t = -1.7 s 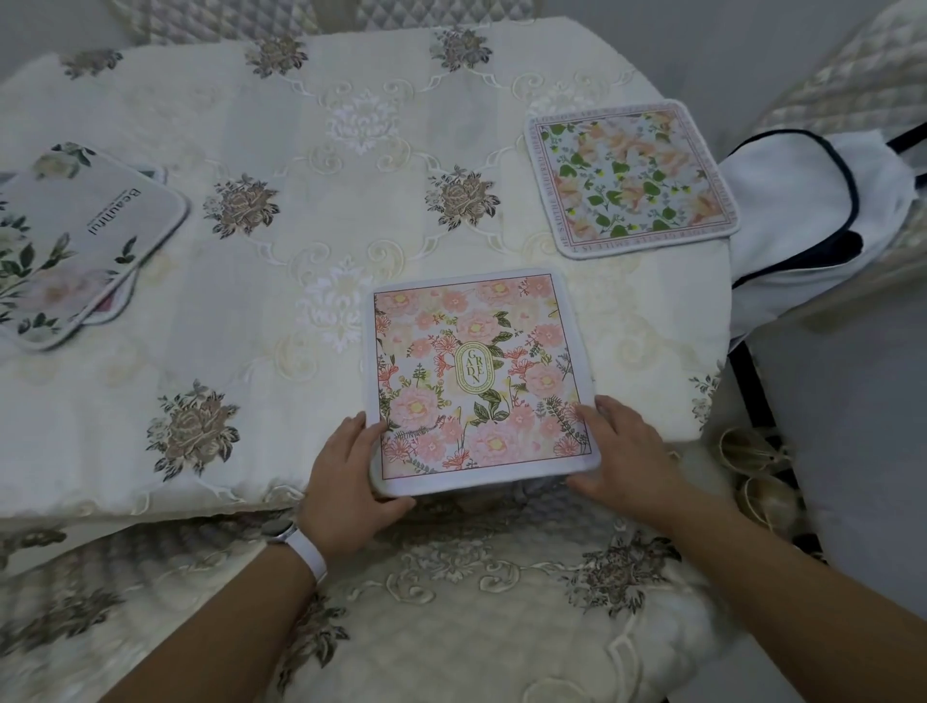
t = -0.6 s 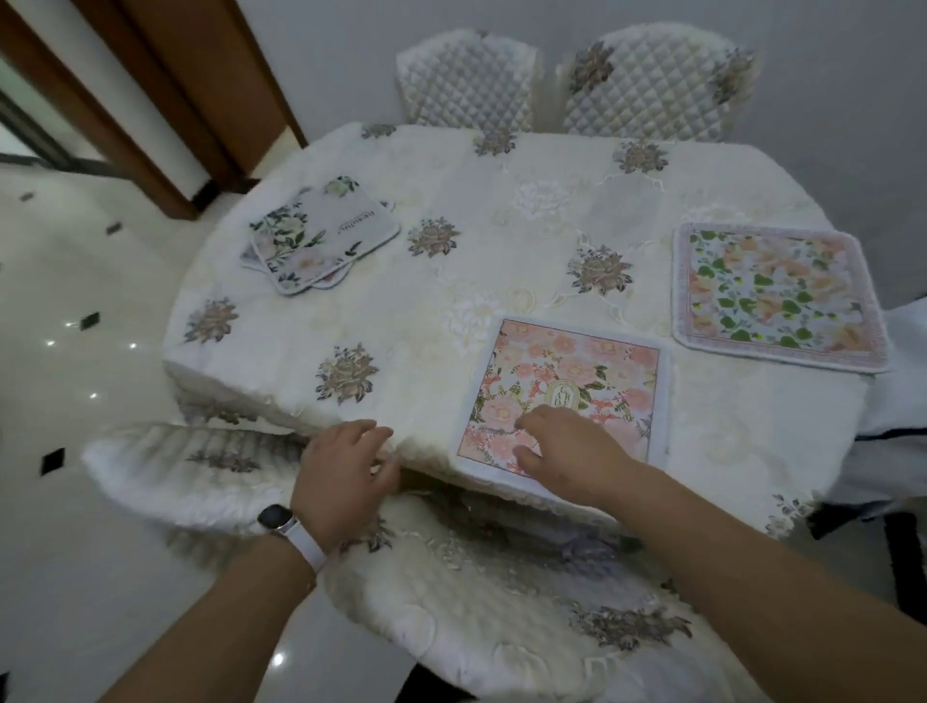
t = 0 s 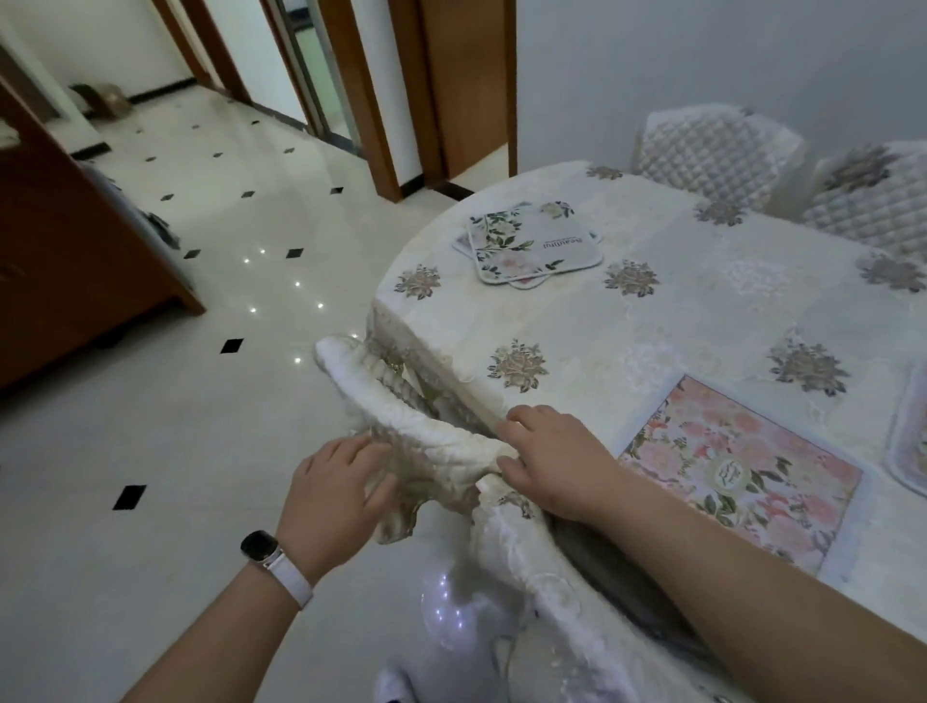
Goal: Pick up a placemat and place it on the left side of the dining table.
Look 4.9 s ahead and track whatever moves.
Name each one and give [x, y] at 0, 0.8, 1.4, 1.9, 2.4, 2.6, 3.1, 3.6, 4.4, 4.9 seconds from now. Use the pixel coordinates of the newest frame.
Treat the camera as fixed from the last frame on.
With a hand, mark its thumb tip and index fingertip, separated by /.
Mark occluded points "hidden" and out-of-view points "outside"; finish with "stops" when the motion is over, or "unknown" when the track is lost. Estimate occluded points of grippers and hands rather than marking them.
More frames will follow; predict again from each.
left hand: [389, 477]/[385, 456] [47, 473]/[74, 451] [96, 340]/[107, 333] [170, 243]/[180, 241] [220, 187]/[230, 186] [236, 157]/[248, 157] [315, 141]/[327, 141] [414, 118]/[426, 117] [503, 143]/[518, 157] [540, 177]/[553, 185]
right hand: [504, 457]/[503, 436] [154, 418]/[166, 395] [180, 315]/[188, 306] [234, 231]/[242, 227] [265, 178]/[277, 176] [278, 156]/[290, 154] [352, 148]/[365, 147] [436, 130]/[451, 130] [489, 169]/[502, 178] [470, 200]/[476, 214]

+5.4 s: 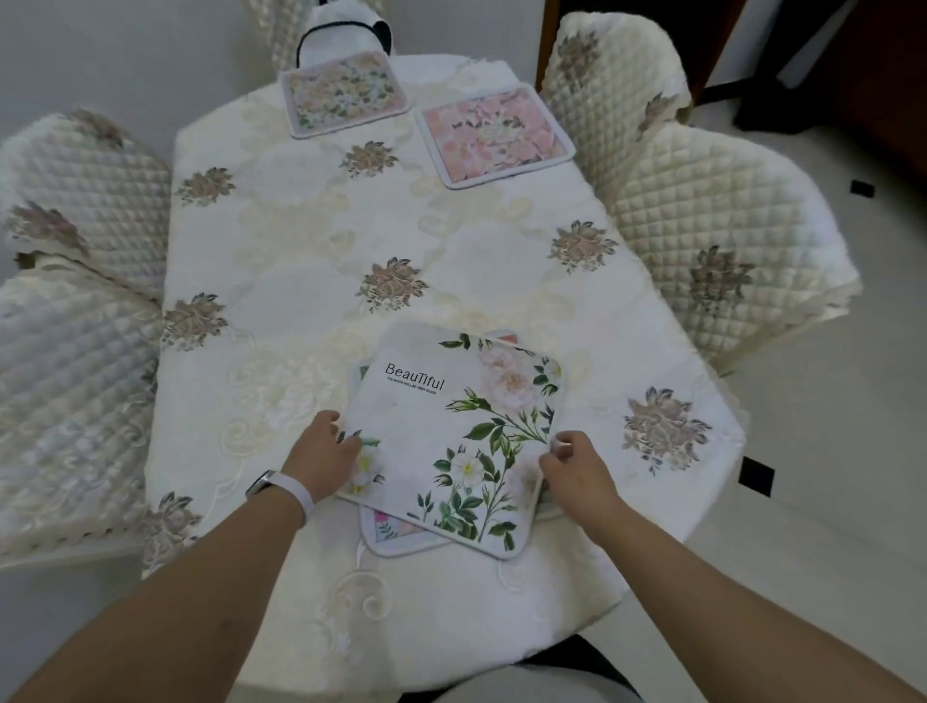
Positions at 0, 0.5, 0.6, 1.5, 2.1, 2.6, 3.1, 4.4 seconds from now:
white "Beautiful" placemat: [452, 432] [453, 429] [453, 430] [389, 443] [59, 612] outside outside [86, 257]
left hand: [358, 438]/[335, 418] [370, 408]/[361, 399] [372, 410]/[365, 403] [282, 468]/[273, 468] outside outside outside outside
right hand: [545, 456]/[552, 443] [543, 437]/[544, 439] [538, 441]/[537, 433] [483, 420]/[468, 396] [173, 543]/[157, 525] outside outside [120, 264]/[130, 243]

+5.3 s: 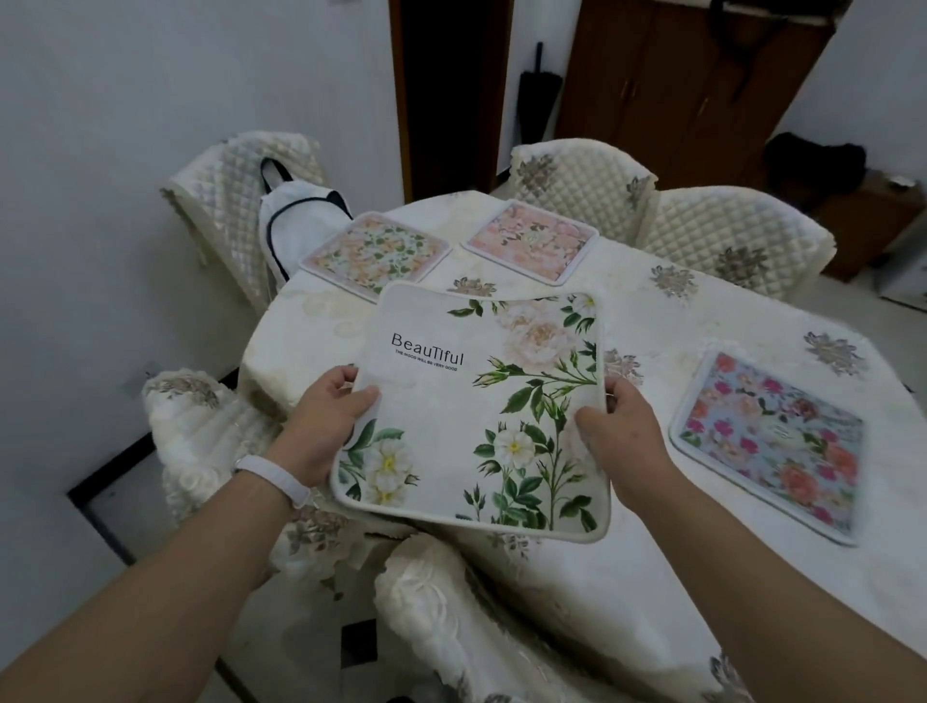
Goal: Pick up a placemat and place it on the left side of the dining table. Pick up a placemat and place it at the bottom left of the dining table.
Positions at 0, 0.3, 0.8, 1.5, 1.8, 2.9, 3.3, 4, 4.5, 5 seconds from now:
white "Beautiful" placemat: [478, 407] [456, 397] [403, 360] [404, 393] [408, 401] [407, 397] [406, 398] [397, 376] stops
left hand: [373, 388]/[376, 383] [349, 375]/[356, 361] [313, 316]/[322, 307] [326, 341]/[335, 338] [332, 347]/[338, 341] [302, 409]/[327, 365] [303, 407]/[326, 370] [372, 384]/[381, 354] [487, 457]/[492, 429] [547, 471]/[551, 445]
right hand: [581, 414]/[579, 387] [545, 403]/[546, 381] [438, 355]/[440, 342] [432, 395]/[439, 385] [441, 409]/[453, 397] [378, 460]/[425, 428] [381, 462]/[424, 432] [460, 443]/[478, 427] [596, 492]/[601, 468] [667, 535]/[673, 508]

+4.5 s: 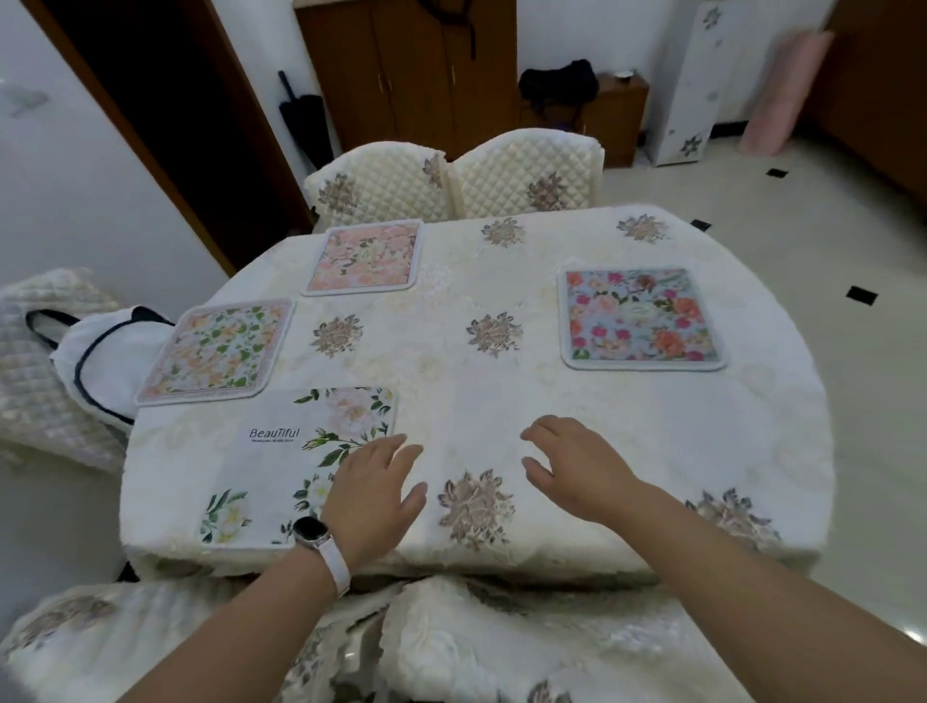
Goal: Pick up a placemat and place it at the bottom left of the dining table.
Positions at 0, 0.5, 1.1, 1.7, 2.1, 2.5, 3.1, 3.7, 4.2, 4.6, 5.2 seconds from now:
blue placemat with pink roses: [637, 316] [637, 316] [637, 316] [637, 316] [637, 316] [637, 316] [637, 316] [640, 314] [645, 304] [647, 274] [650, 191]
left hand: [421, 484]/[414, 454] [476, 464]/[470, 437] [613, 451]/[601, 432] [926, 401]/[881, 386] [894, 354]/[851, 349] [748, 311]/[722, 315] [673, 332]/[648, 348] [657, 336]/[643, 366] [688, 331]/[687, 335] [685, 295]/[686, 298] [663, 216]/[649, 222]
right hand: [527, 453]/[522, 430] [594, 455]/[589, 428] [736, 450]/[725, 419] outside outside [878, 265]/[854, 260] [738, 245]/[716, 243] [669, 256]/[644, 260] [660, 256]/[653, 261] [667, 230]/[657, 233] [693, 156]/[681, 155]

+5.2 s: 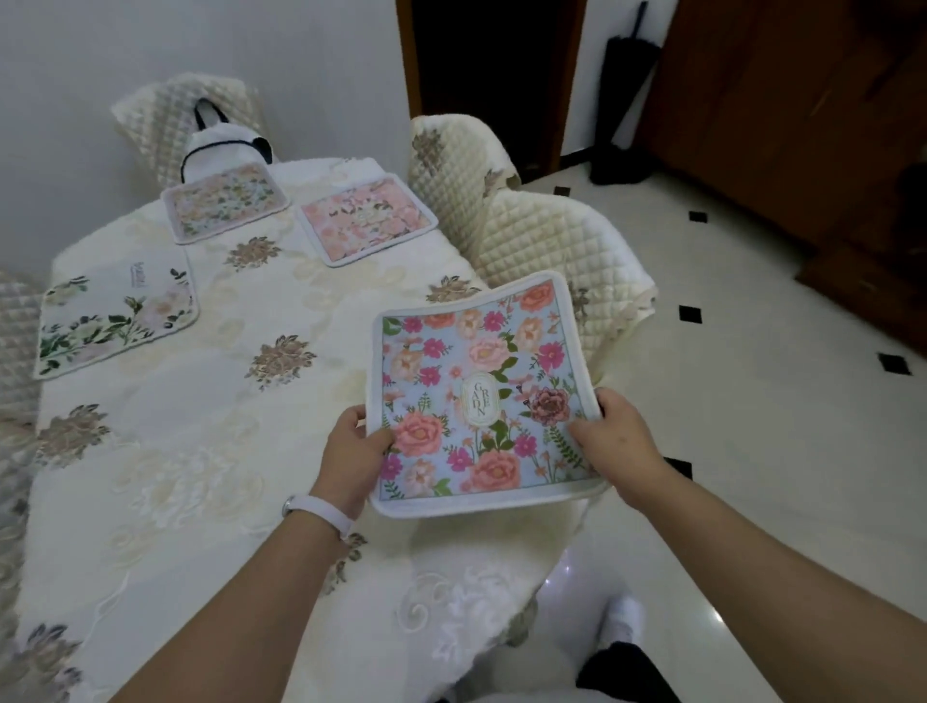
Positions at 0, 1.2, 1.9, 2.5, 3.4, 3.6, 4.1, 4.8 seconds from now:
blue placemat with pink roses: [479, 396] [774, 227] [620, 133] [521, 140] [488, 223] [473, 259] [454, 308] [461, 330]
left hand: [395, 427]/[385, 415] [711, 227]/[698, 219] [580, 150]/[571, 144] [519, 164]/[508, 164] [533, 248]/[525, 258] [517, 288]/[511, 296] [494, 336]/[487, 342] [530, 337]/[507, 376]
right hand: [573, 419]/[568, 400] [870, 252]/[877, 239] [689, 127]/[689, 116] [567, 113]/[563, 108] [490, 176]/[491, 176] [474, 207]/[473, 209] [455, 256]/[456, 256] [472, 277]/[444, 275]

